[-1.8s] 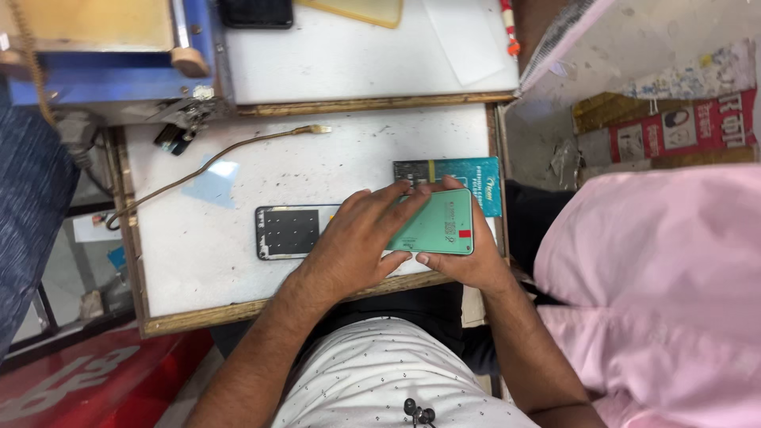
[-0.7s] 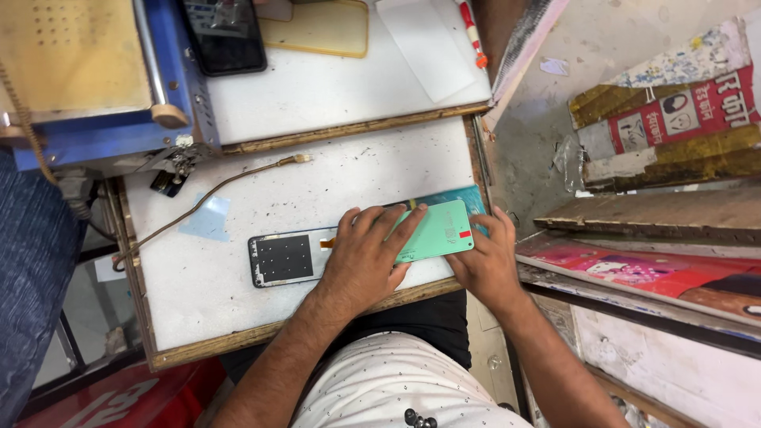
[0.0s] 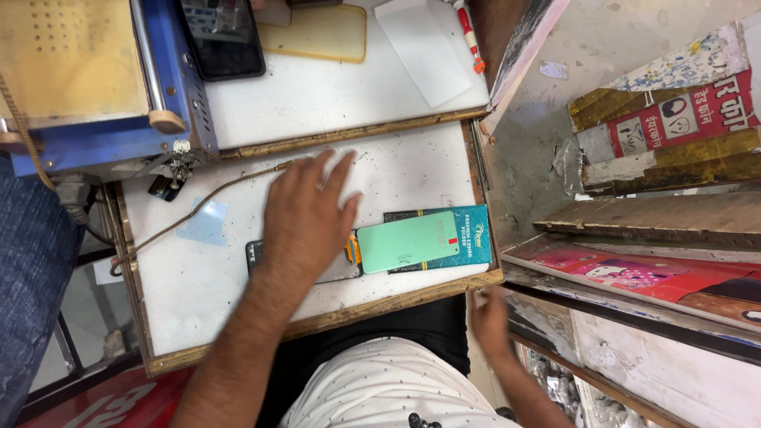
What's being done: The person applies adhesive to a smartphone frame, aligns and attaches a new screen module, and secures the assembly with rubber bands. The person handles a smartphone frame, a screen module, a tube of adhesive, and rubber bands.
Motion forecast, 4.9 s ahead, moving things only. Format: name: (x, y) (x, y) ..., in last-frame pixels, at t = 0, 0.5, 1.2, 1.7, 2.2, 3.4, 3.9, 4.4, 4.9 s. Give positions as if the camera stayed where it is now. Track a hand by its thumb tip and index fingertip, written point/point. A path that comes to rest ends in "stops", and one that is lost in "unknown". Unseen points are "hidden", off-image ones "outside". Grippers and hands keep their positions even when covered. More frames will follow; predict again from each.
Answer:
green screen module with orange flex cable: (408, 241) (408, 241) (408, 241) (408, 241) (408, 241) (408, 241) (412, 254) (421, 254) (422, 257)
white adhesive tube with green nozzle: hidden hidden (297, 199) (203, 281) (212, 279) (213, 307) (209, 342) (235, 354) (241, 320)
right hand: (475, 289)/(477, 283) (439, 299)/(442, 282) (455, 300)/(457, 296) (402, 352)/(389, 348) (333, 361)/(323, 338) (368, 176)/(361, 156) (381, 296)/(373, 238) (384, 303)/(378, 261) (379, 310)/(373, 280)

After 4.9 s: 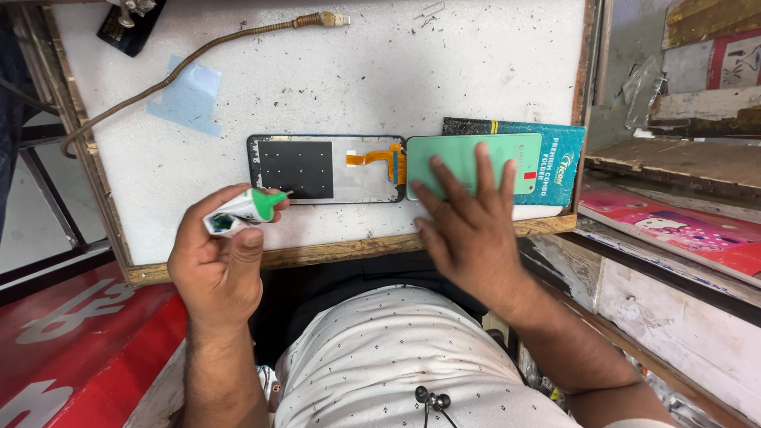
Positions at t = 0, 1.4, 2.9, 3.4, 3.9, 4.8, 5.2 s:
white adhesive tube with green nozzle: (241, 210) (156, 123) stops
thin dark metal pry tool: hidden hidden (49, 54) (384, 151) (392, 146) (326, 154) (332, 201)
left hand: (255, 232)/(244, 190) (149, 120)/(110, 88) (80, 20)/(83, 25) (382, 156)/(376, 144) (389, 153)/(383, 142) (333, 147)/(325, 157) (257, 182)/(246, 185)
right hand: (413, 223)/(412, 185) (357, 254)/(346, 233) (359, 257)/(350, 236) stops

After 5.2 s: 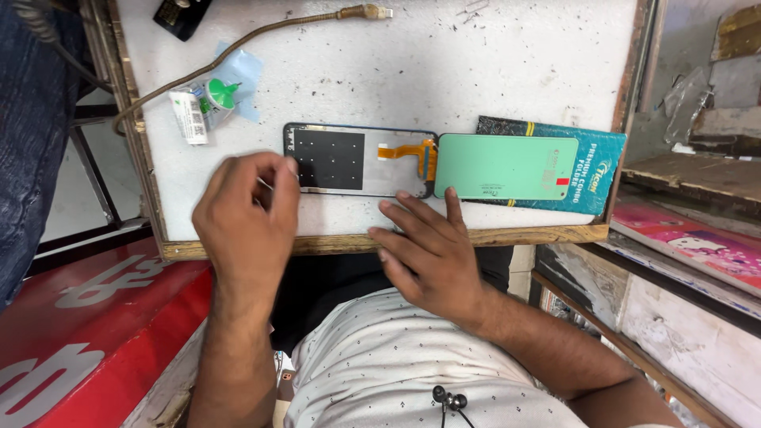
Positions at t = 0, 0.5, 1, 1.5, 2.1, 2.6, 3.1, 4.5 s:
thin dark metal pry tool: (361, 194) (364, 254) (258, 201) (264, 203) (272, 198) hidden hidden (236, 159)
left hand: (290, 170)/(280, 173) (366, 268)/(356, 254) (264, 203)/(261, 191) (274, 194)/(267, 194) (282, 191)/(273, 184) (274, 194)/(280, 180) (277, 197)/(279, 181) (238, 155)/(234, 150)
right hand: (385, 252)/(376, 232) (377, 265)/(376, 253) (376, 263)/(374, 237) (369, 245)/(364, 213) (370, 243)/(367, 214) (372, 243)/(368, 214) (372, 244)/(368, 213) (381, 245)/(374, 232)

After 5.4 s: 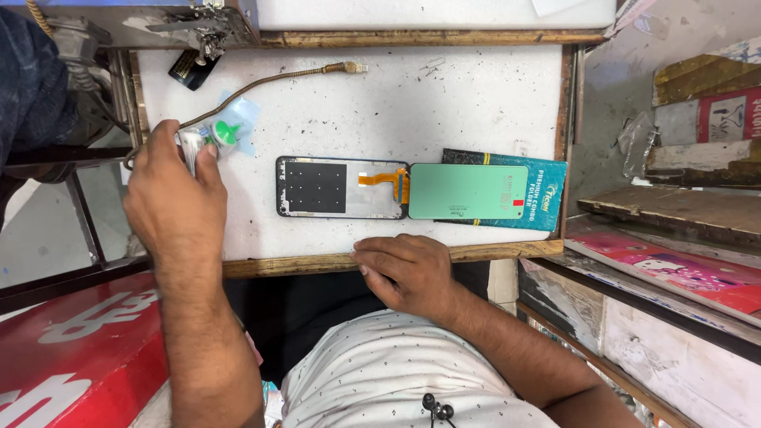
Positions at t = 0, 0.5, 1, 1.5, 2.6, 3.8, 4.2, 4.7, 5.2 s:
white adhesive tube with green nozzle: (207, 140) (210, 206) (267, 200) (377, 183) (388, 178) (385, 178) (377, 179) (371, 179) (362, 178)
left hand: (210, 156)/(170, 131) (206, 201)/(207, 199) (259, 214)/(266, 202) (371, 193)/(371, 169) (381, 182)/(381, 168) (371, 184)/(376, 169) (365, 184)/(366, 171) (361, 182)/(360, 171) (348, 187)/(355, 172)

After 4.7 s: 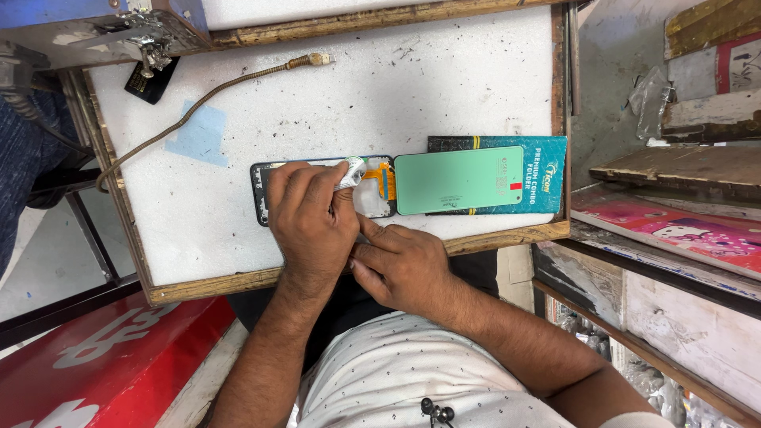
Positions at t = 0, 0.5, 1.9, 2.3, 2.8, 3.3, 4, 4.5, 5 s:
white adhesive tube with green nozzle: (352, 174) (342, 173) (316, 172) (311, 173) (296, 173) (278, 175) (252, 177) (235, 177) (236, 182)
left hand: (343, 177)/(341, 166) (330, 183)/(335, 167) (312, 179)/(309, 165) (305, 181)/(302, 167) (296, 178)/(286, 168) (283, 176)/(271, 169) (252, 182)/(243, 174) (232, 189)/(227, 179) (230, 201)/(225, 188)

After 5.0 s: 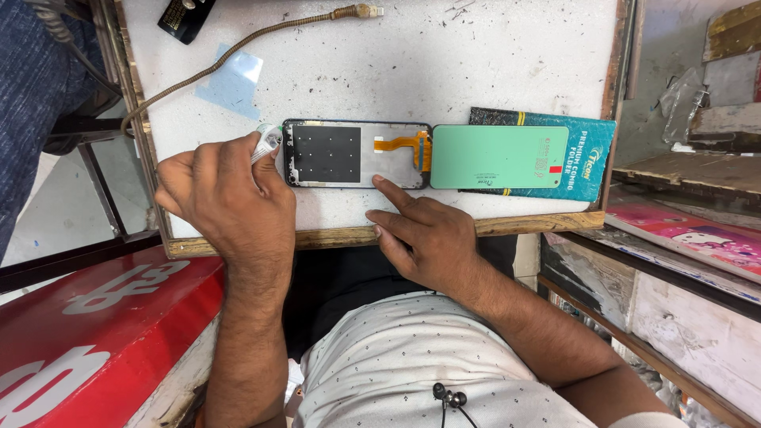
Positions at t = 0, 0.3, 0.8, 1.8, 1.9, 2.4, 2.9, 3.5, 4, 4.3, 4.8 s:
white adhesive tube with green nozzle: (266, 141) (268, 148) (286, 169) (407, 181) (407, 179) (402, 181) (392, 181) (369, 184) (347, 184) (339, 193) (336, 188)
left hand: (258, 161)/(255, 146) (260, 168)/(256, 152) (297, 181)/(284, 163) (407, 186)/(398, 175) (406, 185)/(398, 175) (400, 187)/(392, 175) (391, 186)/(385, 175) (367, 188)/(361, 178) (345, 191)/(339, 179) (334, 198)/(330, 186) (337, 194)/(328, 183)
right hand: (378, 229)/(375, 219) (379, 228)/(375, 218) (388, 265)/(384, 263) (393, 277)/(389, 270) (392, 276)/(389, 269) (391, 274)/(389, 269) stops

